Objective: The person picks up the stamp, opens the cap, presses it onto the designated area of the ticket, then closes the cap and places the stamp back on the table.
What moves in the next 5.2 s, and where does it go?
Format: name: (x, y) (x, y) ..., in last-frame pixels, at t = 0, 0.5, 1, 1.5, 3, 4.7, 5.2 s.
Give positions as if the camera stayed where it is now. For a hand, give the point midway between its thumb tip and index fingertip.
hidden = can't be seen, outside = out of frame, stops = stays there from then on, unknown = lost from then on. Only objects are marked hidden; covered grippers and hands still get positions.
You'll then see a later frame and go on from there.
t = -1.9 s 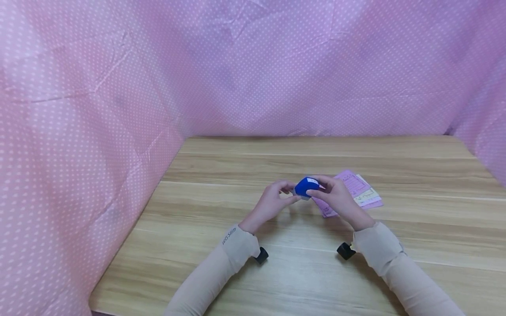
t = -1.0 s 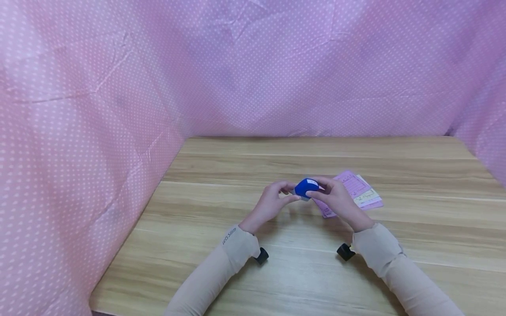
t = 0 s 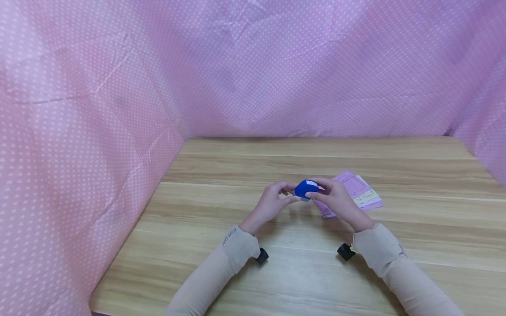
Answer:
blue stamp with white label: (306, 189) (306, 189) (308, 188) (312, 184) (349, 169) (382, 176) (383, 180)
right hand: (306, 187) (306, 189) (308, 189) (313, 185) (350, 168) (384, 175) (386, 182)

